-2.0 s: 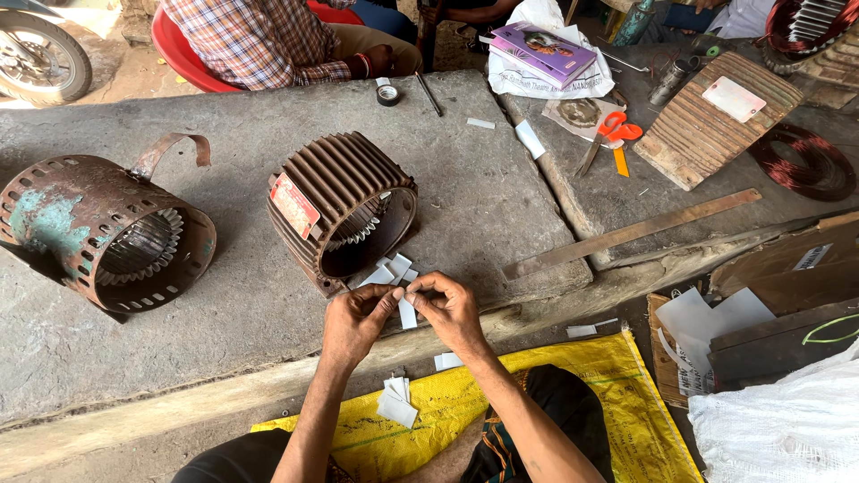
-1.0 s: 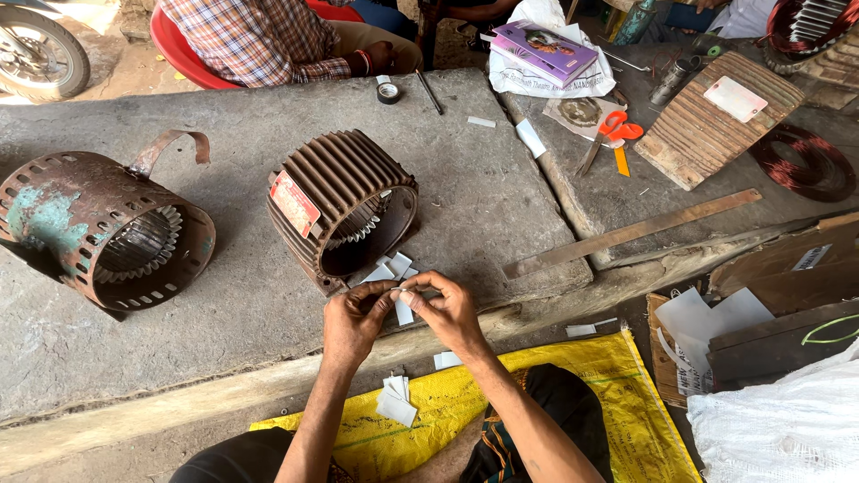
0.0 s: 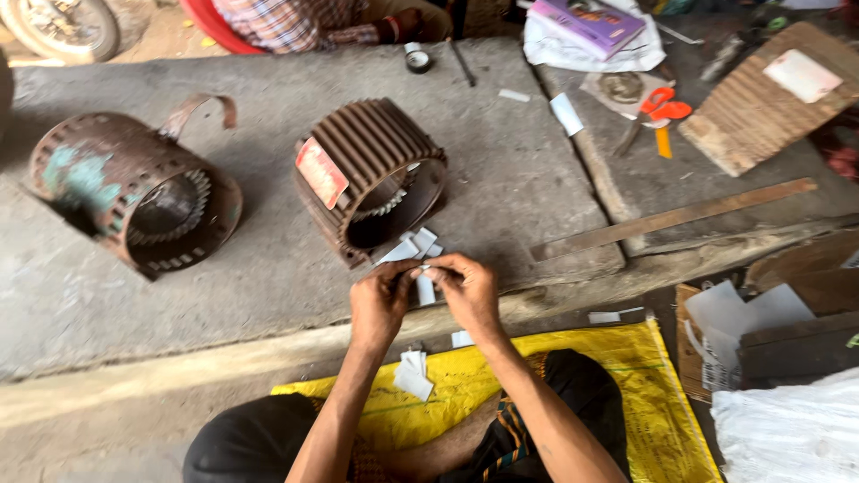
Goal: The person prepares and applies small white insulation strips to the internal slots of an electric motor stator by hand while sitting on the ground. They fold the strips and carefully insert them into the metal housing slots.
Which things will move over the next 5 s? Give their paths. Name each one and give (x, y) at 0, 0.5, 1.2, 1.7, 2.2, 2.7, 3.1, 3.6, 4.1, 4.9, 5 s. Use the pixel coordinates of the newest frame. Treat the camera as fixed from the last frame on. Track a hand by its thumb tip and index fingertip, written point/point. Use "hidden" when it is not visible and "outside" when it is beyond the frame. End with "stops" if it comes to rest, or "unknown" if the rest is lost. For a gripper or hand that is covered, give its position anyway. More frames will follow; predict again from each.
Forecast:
small white insulation strip: (425, 286) (424, 287) (424, 289) (420, 288) (420, 289) (421, 290) (426, 286) (407, 266) (421, 277) (427, 285) (427, 286)
right hand: (427, 271)/(428, 264) (428, 271)/(428, 265) (428, 272)/(428, 264) (429, 274)/(430, 265) (428, 275)/(428, 268) (431, 271)/(428, 268) (434, 267)/(431, 262) (416, 287)/(419, 286) (430, 277)/(427, 268) stops

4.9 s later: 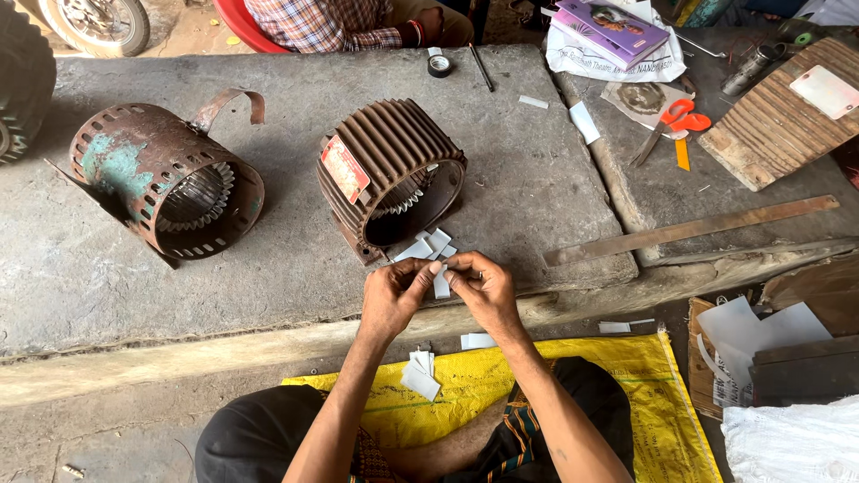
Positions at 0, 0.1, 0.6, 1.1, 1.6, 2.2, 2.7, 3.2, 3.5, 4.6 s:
left hand: (438, 270)/(433, 271) (437, 275)/(435, 271) (435, 277)/(431, 264) (434, 276)/(431, 264) (435, 276)/(433, 269) (432, 272)/(432, 270) (432, 276)/(431, 267) (432, 279)/(431, 274) (431, 280)/(432, 276) (380, 259)/(403, 286)
right hand: (448, 274)/(446, 266) (448, 276)/(445, 268) (449, 276)/(446, 264) (446, 274)/(445, 266) (448, 271)/(447, 266) (449, 275)/(448, 267) (450, 272)/(448, 268) (446, 276)/(445, 273) (448, 279)/(445, 274) (452, 253)/(466, 241)

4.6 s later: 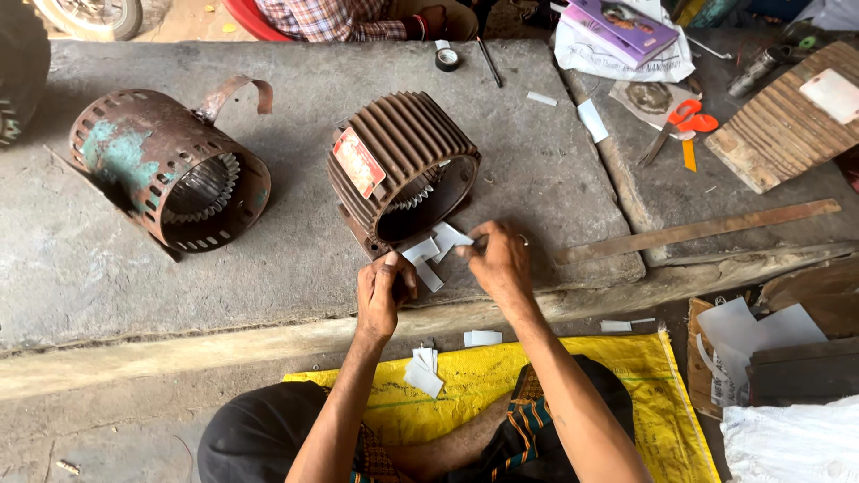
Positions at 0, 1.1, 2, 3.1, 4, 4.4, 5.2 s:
small white insulation strip: (452, 236) (438, 257) (453, 285) (460, 285) (453, 278) (452, 269) (449, 277)
left hand: (388, 254)/(410, 282) (437, 270)/(439, 245) (438, 273)/(442, 261) (445, 279)/(453, 260) (443, 268)/(446, 261) (445, 265)/(445, 256) (439, 266)/(442, 253)
right hand: (459, 248)/(473, 237) (448, 261)/(444, 258) (450, 271)/(444, 263) (459, 268)/(452, 263) (465, 256)/(460, 253) (468, 251)/(464, 247) (458, 265)/(459, 248)

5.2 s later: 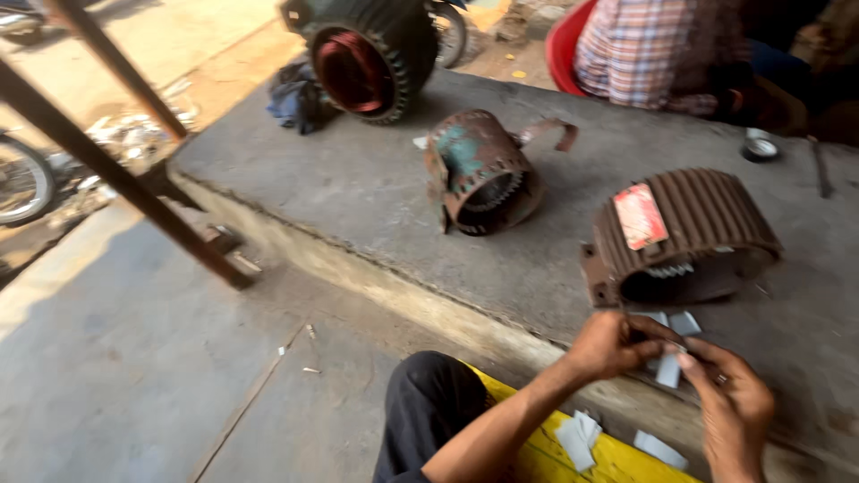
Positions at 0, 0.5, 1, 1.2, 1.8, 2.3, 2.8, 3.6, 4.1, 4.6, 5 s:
small white insulation strip: (670, 366) (658, 379) (655, 375) (655, 374) (655, 375) (659, 377) (660, 372) (654, 373) (656, 381) (658, 372) (655, 370)
left hand: (666, 350)/(675, 339) (659, 363)/(662, 350) (653, 361)/(659, 350) (657, 360)/(661, 350) (655, 357)/(658, 347) (664, 361)/(662, 352) (657, 359)/(661, 348) stops
right hand: (684, 361)/(693, 346) (668, 371)/(673, 359) (670, 368)/(674, 360) (672, 367)/(675, 359) (664, 366)/(670, 357) (666, 366)/(674, 364) (665, 371)/(672, 358) (663, 364)/(671, 358) (668, 365)/(674, 358) (675, 366)/(676, 359) (668, 368)/(673, 358)

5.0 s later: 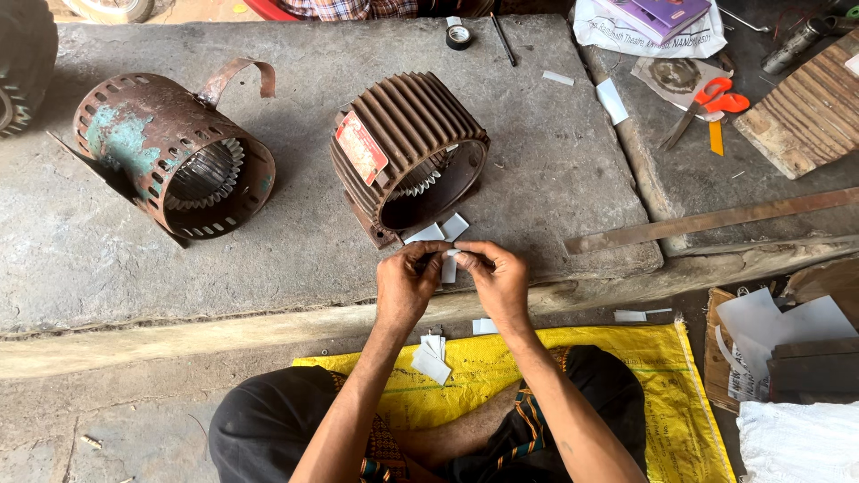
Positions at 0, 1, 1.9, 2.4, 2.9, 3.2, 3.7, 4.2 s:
small white insulation strip: (450, 266) (451, 270) (452, 269) (452, 273) (456, 247) (474, 245) (457, 269) (455, 269)
left hand: (443, 257)/(445, 245) (450, 258)/(445, 250) (439, 254)/(443, 253) (448, 259)/(447, 256) (445, 244)/(444, 244) (464, 275)/(453, 252) (451, 252)/(450, 254) (446, 261)/(446, 250)
right hand: (458, 258)/(459, 247) (461, 254)/(462, 248) (461, 252)/(461, 249) (461, 254)/(459, 250) (457, 260)/(461, 241) (483, 242)/(486, 229) (458, 259)/(459, 247) (457, 259)/(459, 249)

